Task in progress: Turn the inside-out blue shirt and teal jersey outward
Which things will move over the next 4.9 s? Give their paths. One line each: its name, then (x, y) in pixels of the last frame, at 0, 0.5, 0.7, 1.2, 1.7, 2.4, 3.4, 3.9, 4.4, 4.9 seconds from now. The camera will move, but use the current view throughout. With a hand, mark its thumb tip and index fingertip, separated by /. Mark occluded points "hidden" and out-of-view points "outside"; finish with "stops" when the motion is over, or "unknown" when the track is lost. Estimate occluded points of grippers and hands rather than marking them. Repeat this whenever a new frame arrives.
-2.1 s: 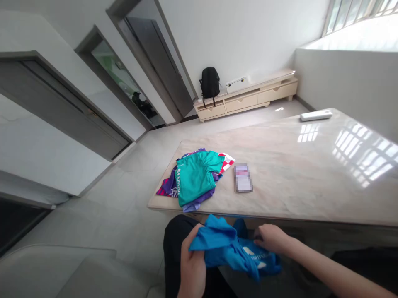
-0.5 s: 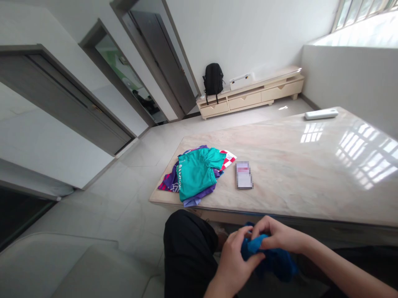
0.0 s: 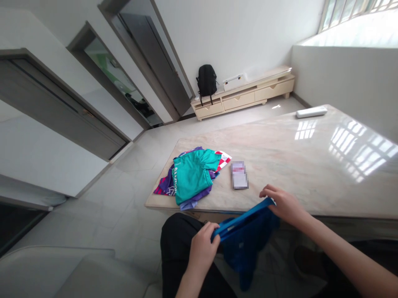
blue shirt: (246, 236) (246, 222) (247, 223) (247, 227) (241, 230) (253, 236) (256, 246) (254, 249) (251, 251) (250, 256)
left hand: (215, 236)/(222, 229) (206, 229)/(212, 229) (208, 228)/(214, 229) (214, 232)/(218, 240) (221, 242)/(218, 234) (243, 228)/(238, 240) (244, 237)/(248, 242) (242, 236)/(246, 243) (237, 235)/(247, 232) (240, 240)/(246, 237)
right hand: (273, 204)/(260, 199) (277, 199)/(263, 190) (279, 191)/(272, 184) (274, 200)/(263, 193) (268, 204)/(264, 199) (258, 231)/(261, 230) (252, 224)/(250, 224) (255, 242)/(246, 228) (248, 237)/(250, 239) (253, 238)/(245, 238)

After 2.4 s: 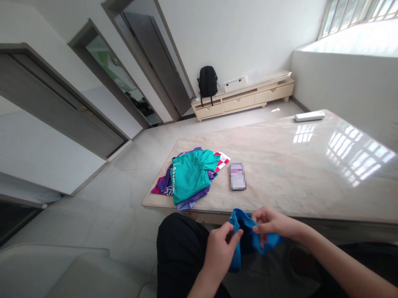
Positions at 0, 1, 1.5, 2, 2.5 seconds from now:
blue shirt: (249, 238) (252, 248) (249, 250) (247, 253) (246, 258)
left hand: (240, 229)/(234, 241) (240, 238)/(244, 243) (238, 238)/(241, 245) (234, 236)/(243, 233) (236, 241)/(242, 238)
right hand: (254, 232)/(257, 231) (248, 225)/(247, 226) (251, 244)/(242, 230) (244, 238)/(246, 240) (249, 240)/(241, 239)

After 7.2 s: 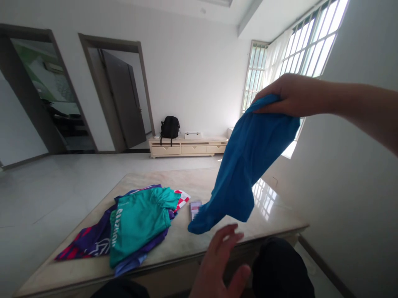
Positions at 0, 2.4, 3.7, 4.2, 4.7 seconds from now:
blue shirt: (246, 161) (241, 187) (235, 197) (243, 217) (250, 228)
left hand: (239, 256)/(236, 226) (220, 194)/(224, 196) (236, 229)/(236, 220) (232, 245)/(236, 246) (230, 188)/(232, 188)
right hand: (255, 113)/(253, 111) (272, 189)/(268, 188) (249, 209)/(253, 207) (261, 234)/(260, 228) (256, 188)/(256, 189)

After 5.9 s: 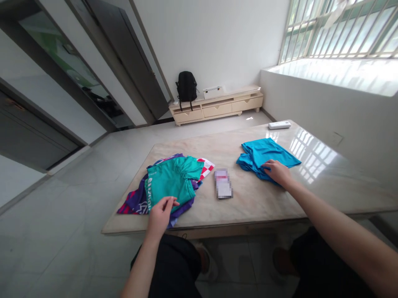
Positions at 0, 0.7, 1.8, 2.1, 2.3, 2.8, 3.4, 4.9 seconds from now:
teal jersey: (171, 180) (171, 180) (175, 180) (250, 282) (235, 275) (242, 238) (242, 219) (258, 214)
left hand: (174, 198)/(177, 200) (173, 202)/(174, 205) (175, 197)/(177, 199) (217, 264)/(226, 256) (198, 199)/(199, 201) (231, 238)/(229, 236) (221, 213)/(222, 220) (244, 238)/(248, 235)
right hand: (265, 169)/(262, 167) (262, 164)/(259, 162) (246, 195)/(240, 196) (224, 230)/(215, 248) (226, 245)/(228, 257) (233, 231)/(229, 233) (245, 206)/(246, 205) (257, 187)/(257, 186)

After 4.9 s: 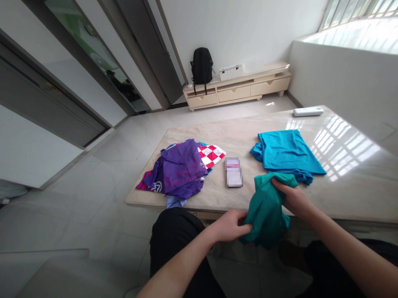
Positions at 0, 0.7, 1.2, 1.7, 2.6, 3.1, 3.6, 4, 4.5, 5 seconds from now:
teal jersey: (269, 209) (270, 205) (252, 228) (253, 225) (266, 210) (264, 208) (266, 206) (265, 213) (266, 213) (264, 209)
left hand: (250, 229)/(255, 227) (244, 205)/(246, 209) (243, 205)/(248, 213) (248, 220)/(250, 201) (230, 211)/(237, 209) (226, 205)/(234, 203) (234, 207)/(235, 198) (225, 205)/(234, 201) (226, 200)/(231, 202) (225, 195)/(228, 196)
right hand: (271, 181)/(271, 180) (287, 165)/(289, 162) (249, 219)/(239, 203) (256, 207)/(247, 205) (280, 170)/(279, 172) (279, 171)/(279, 174) (283, 171)/(283, 175) (283, 185)/(277, 178) (282, 181)/(282, 181) (280, 174)/(281, 176)

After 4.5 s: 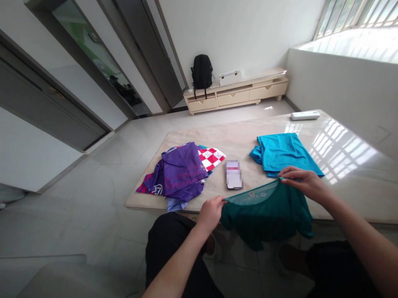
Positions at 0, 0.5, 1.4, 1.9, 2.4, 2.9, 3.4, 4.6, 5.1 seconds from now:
teal jersey: (265, 213) (263, 209) (243, 229) (245, 230) (247, 229) (247, 226) (246, 221) (241, 225) (243, 220)
left hand: (226, 200)/(231, 202) (225, 195)/(228, 197) (243, 213)/(241, 214) (244, 216)/(243, 217) (244, 217)/(247, 218) (243, 211)/(245, 214) (233, 201)/(237, 202) (237, 209)/(241, 209) (235, 205)/(237, 207)
right hand: (281, 181)/(280, 182) (279, 175)/(280, 177) (247, 210)/(249, 213) (245, 209)/(244, 216) (248, 211)/(244, 204) (250, 213)/(247, 211) (256, 206)/(248, 200) (248, 225)/(246, 222) (257, 211)/(261, 213)

